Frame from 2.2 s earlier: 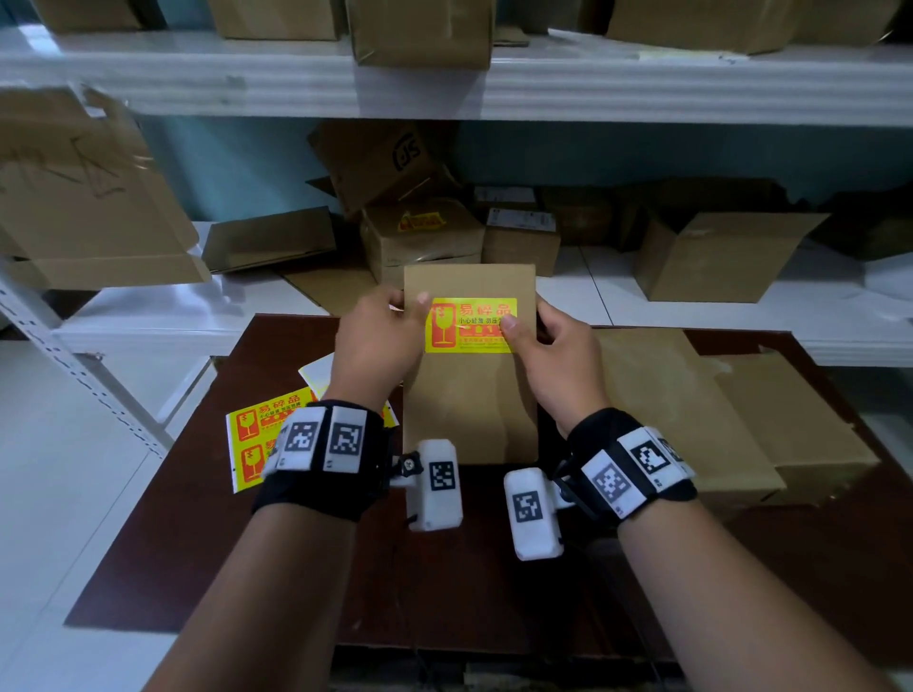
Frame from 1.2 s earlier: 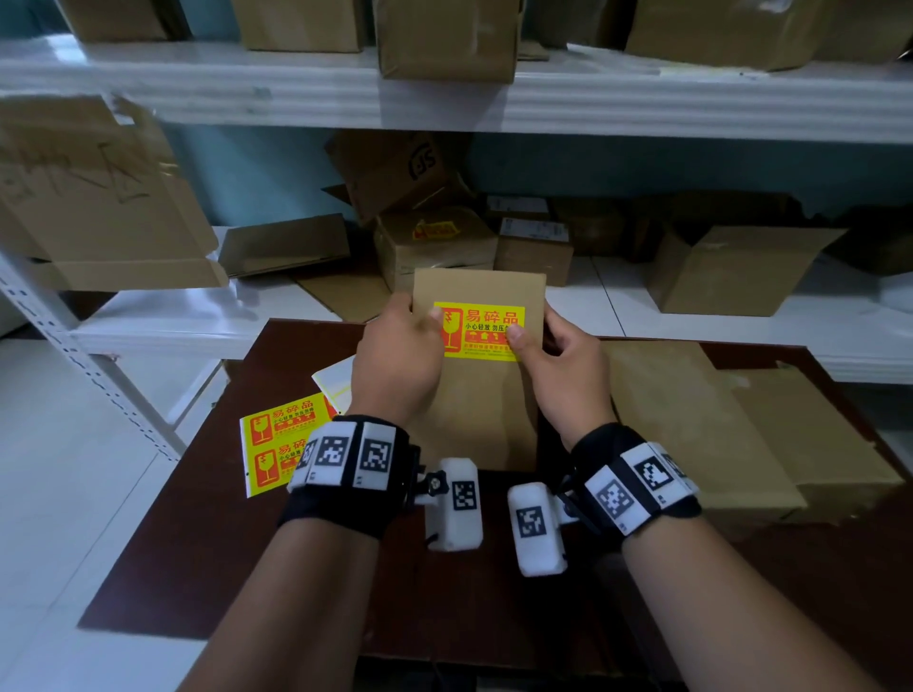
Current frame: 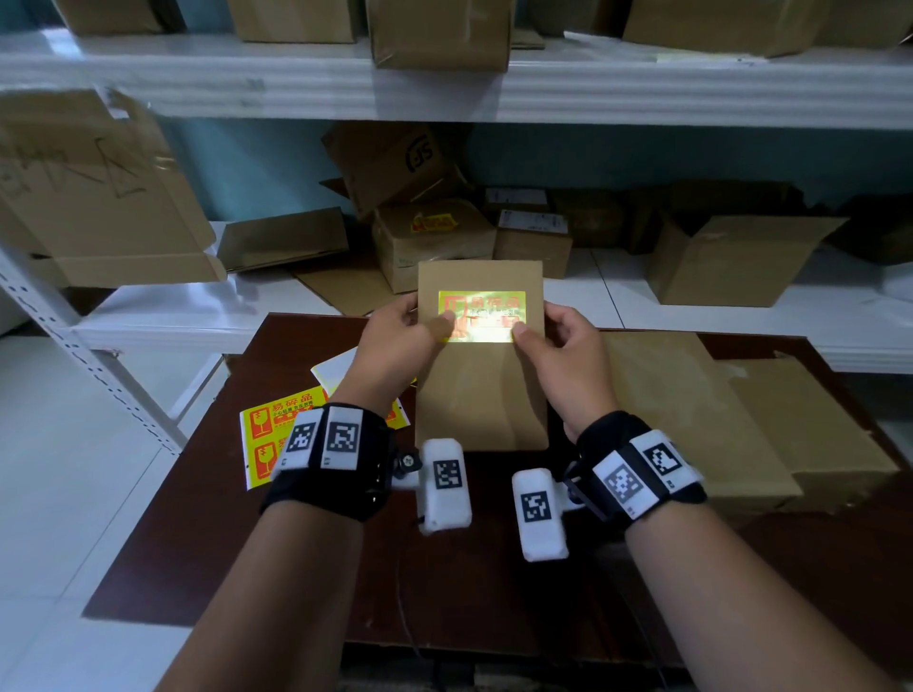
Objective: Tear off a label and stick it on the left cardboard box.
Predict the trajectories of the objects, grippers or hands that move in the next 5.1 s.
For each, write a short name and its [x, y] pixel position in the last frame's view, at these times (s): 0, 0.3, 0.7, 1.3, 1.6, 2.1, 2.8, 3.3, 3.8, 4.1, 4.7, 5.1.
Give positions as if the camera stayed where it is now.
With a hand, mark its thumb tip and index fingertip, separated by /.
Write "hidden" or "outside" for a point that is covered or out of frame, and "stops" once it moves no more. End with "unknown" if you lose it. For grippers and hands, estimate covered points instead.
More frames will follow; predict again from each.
cardboard box with fragile label: [481, 357] [483, 357] [481, 357] [466, 359] [467, 360] [465, 361] [484, 356] [481, 357] [467, 359] [466, 361] [464, 360] [461, 355]
left hand: [446, 320]/[450, 298] [439, 338]/[441, 298] [424, 348]/[446, 306] [460, 296]/[421, 305] [443, 294]/[418, 309] [440, 287]/[416, 305] [453, 317]/[449, 292] [452, 314]/[448, 295] [453, 312]/[440, 304] [446, 321]/[431, 307] [420, 298]/[423, 320] [405, 309]/[417, 309]
right hand: [517, 326]/[527, 301] [519, 333]/[530, 300] [517, 333]/[529, 300] [491, 337]/[517, 307] [493, 340]/[523, 310] [489, 343]/[520, 312] [511, 337]/[537, 307] [509, 335]/[534, 305] [503, 334]/[527, 303] [499, 335]/[525, 305] [503, 336]/[521, 303] [488, 326]/[511, 291]

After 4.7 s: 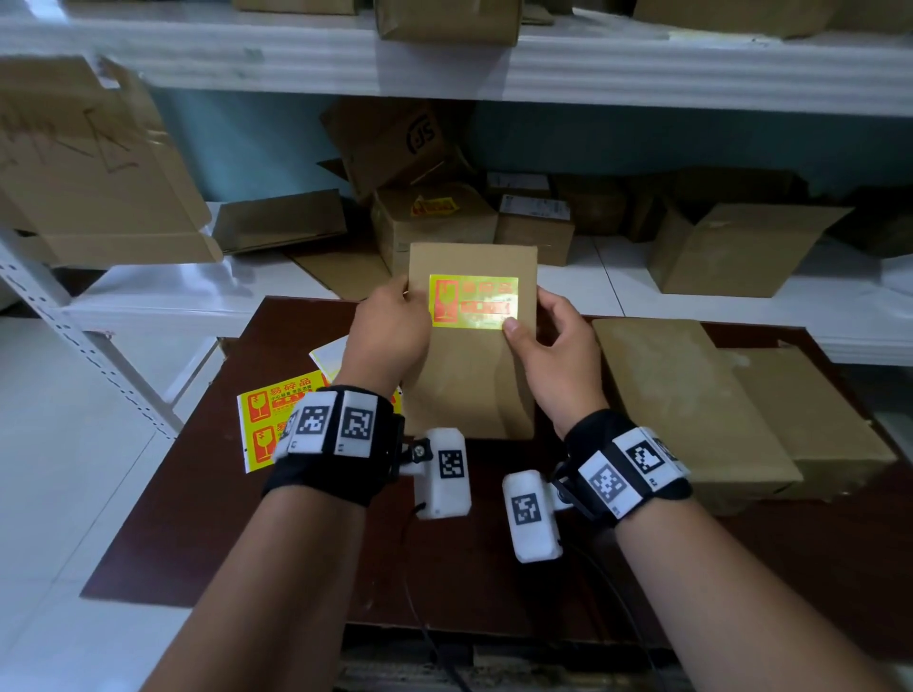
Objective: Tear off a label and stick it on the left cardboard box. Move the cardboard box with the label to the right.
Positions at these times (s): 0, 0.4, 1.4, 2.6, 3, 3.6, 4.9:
cardboard box with fragile label: [471, 342] [468, 339] [497, 331] [681, 351] stops
brown cardboard box: [689, 405] [689, 405] [689, 405] [685, 411] [718, 374] [334, 291] [514, 408]
left hand: [423, 282]/[425, 304] [407, 292]/[419, 293] [467, 322]/[443, 309] [608, 379]/[600, 369] [666, 372]/[653, 355] [299, 270]/[304, 266] [480, 394]/[453, 381]
right hand: [506, 321]/[525, 288] [492, 310]/[514, 275] [530, 341]/[522, 316] [706, 372]/[715, 345] [748, 343]/[756, 298] [387, 279]/[412, 234] [545, 414]/[534, 371]

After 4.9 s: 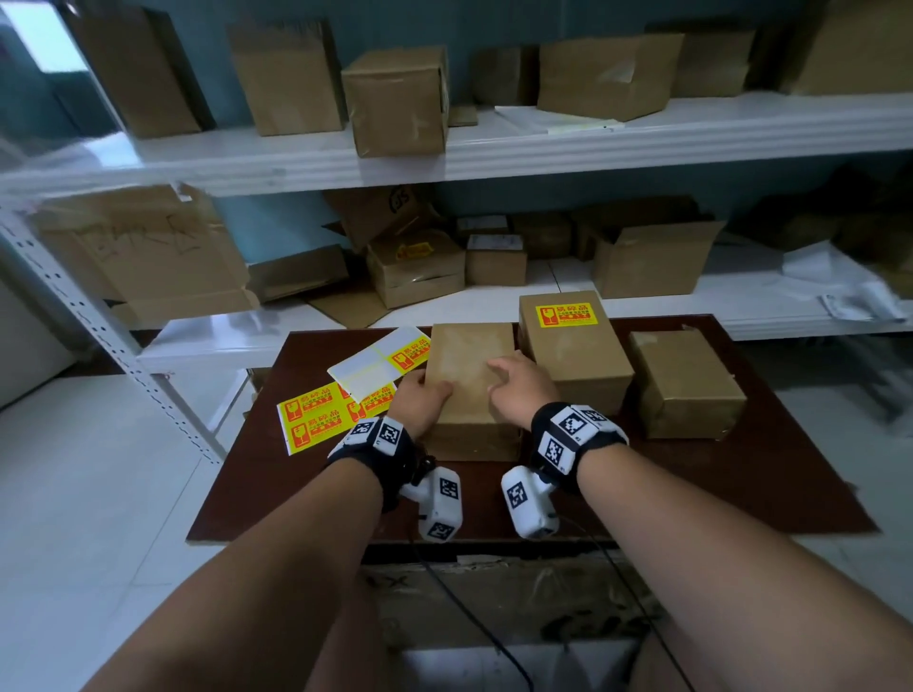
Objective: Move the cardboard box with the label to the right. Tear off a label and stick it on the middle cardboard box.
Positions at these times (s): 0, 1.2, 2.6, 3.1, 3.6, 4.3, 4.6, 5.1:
white label backing sheet: [379, 362] [398, 308] [443, 289] [414, 296] [419, 288] [427, 288] [426, 285] [443, 284]
yellow fragile label: [409, 354] [411, 320] [472, 307] [451, 318] [451, 311] [458, 313] [460, 309] [466, 306]
left hand: [449, 380]/[432, 375] [373, 333]/[377, 322] [435, 326]/[440, 329] [437, 324]/[437, 326] [443, 324]/[450, 324] [447, 329]/[454, 327] [457, 327]/[459, 325] [447, 317]/[449, 319]
right hand: [493, 388]/[486, 361] [489, 379]/[493, 349] [491, 319]/[498, 309] [473, 307]/[470, 307] [454, 325]/[457, 325] stops

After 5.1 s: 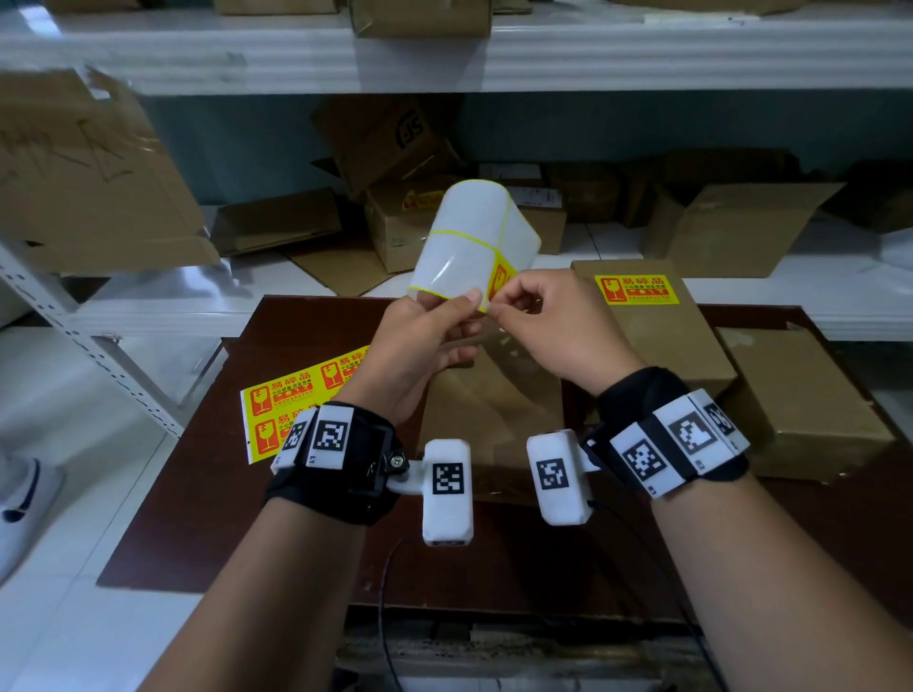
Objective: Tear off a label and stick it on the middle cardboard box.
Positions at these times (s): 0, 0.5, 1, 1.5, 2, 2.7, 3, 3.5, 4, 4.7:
white label backing sheet: [475, 245] [463, 248] [453, 247] [467, 246] [467, 253] [467, 256] [457, 254] [450, 237] [448, 255] [428, 253]
yellow fragile label: [501, 280] [498, 280] [493, 285] [502, 291] [503, 299] [507, 299] [513, 297] [506, 301] [515, 299] [521, 295]
left hand: [476, 296]/[479, 298] [467, 295]/[475, 293] [473, 298]/[474, 289] [480, 305]/[481, 296] [477, 303]/[478, 297] [459, 295]/[469, 283] [452, 291]/[468, 287] [475, 295]/[489, 299] [452, 286]/[463, 285] [430, 281]/[440, 274]
right hand: [490, 303]/[491, 313] [502, 301]/[501, 314] [492, 305]/[490, 292] [499, 296]/[501, 308] [511, 301]/[509, 311] [521, 306]/[509, 306] [531, 303]/[516, 300] [525, 306]/[506, 316] [536, 306]/[517, 298] [551, 305]/[534, 291]

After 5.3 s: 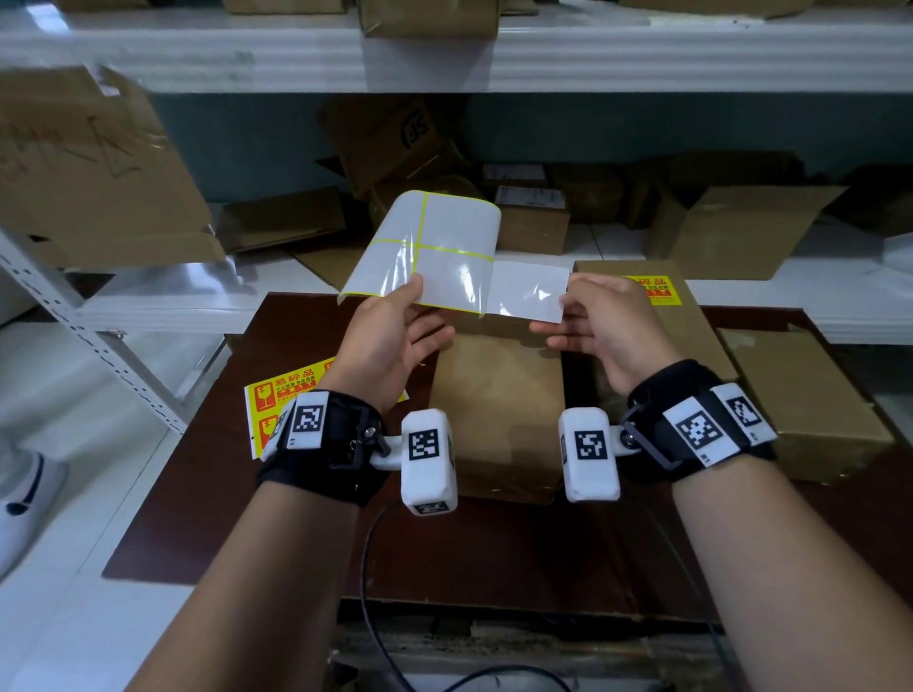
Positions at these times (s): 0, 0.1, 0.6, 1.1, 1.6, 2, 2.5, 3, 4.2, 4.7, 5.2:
white label backing sheet: [424, 251] [422, 253] [409, 256] [359, 316] [376, 337] [350, 325] stops
yellow fragile label: [528, 291] [529, 291] [525, 293] [533, 292] [527, 296] [510, 288] [495, 297] [473, 284] [489, 329] [496, 333] [490, 349]
left hand: [419, 279]/[432, 275] [416, 279]/[429, 275] [394, 280]/[403, 275] [367, 321]/[372, 328] [387, 344]/[391, 375] [453, 272]/[470, 294] [490, 290]/[491, 282] [445, 271]/[457, 274] [453, 318]/[449, 321] [458, 325]/[457, 310] [451, 343]/[446, 331]
right hand: [565, 303]/[547, 287] [565, 305]/[549, 288] [569, 305]/[551, 292] [576, 300]/[563, 283] [568, 305]/[552, 291] [554, 300]/[537, 295] [502, 292]/[490, 278] [518, 294]/[503, 285] [525, 328]/[540, 312] [531, 335]/[544, 321] [525, 348]/[532, 333]

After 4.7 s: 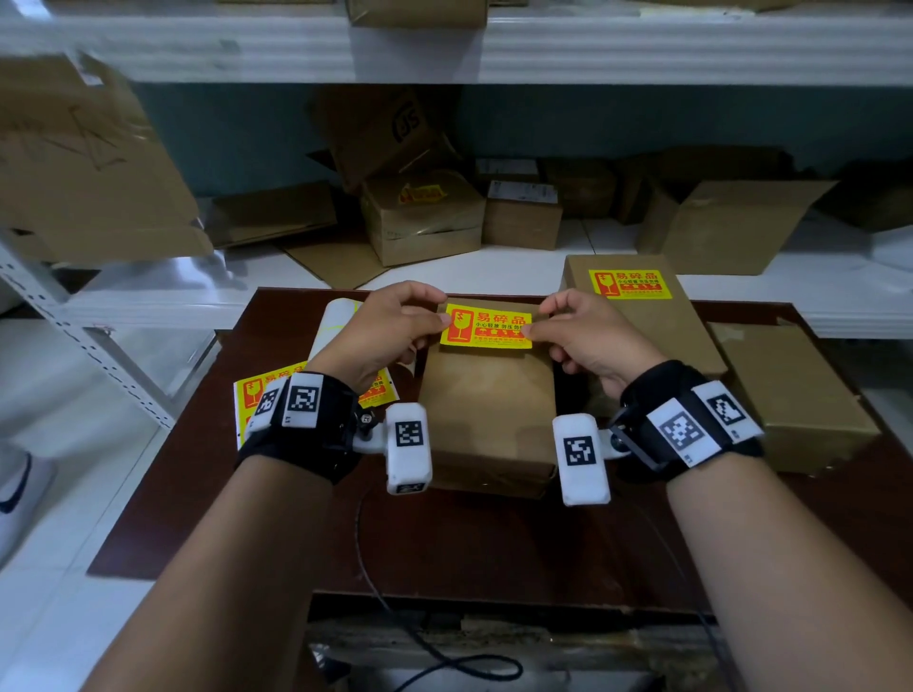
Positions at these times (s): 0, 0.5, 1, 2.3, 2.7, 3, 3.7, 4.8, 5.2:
brown cardboard box: [488, 394] [488, 394] [488, 394] [488, 394] [488, 394] [488, 394] [488, 394] [474, 396] [479, 337]
yellow fragile label: [486, 327] [480, 343] [481, 328] [480, 345] [479, 345] [479, 345] [480, 348] [476, 348] [478, 300]
left hand: [448, 319]/[447, 304] [442, 337]/[436, 325] [442, 323]/[430, 314] [443, 337]/[427, 327] [443, 335]/[423, 327] [445, 338]/[421, 327] [447, 340]/[427, 330] [430, 313]/[430, 346] [457, 297]/[447, 296]
right hand: [522, 329]/[535, 315] [516, 342]/[522, 327] [516, 329]/[527, 314] [510, 346]/[526, 326] [509, 348]/[526, 329] [509, 348]/[527, 331] [509, 351]/[535, 333] [516, 335]/[532, 341] [507, 303]/[520, 279]

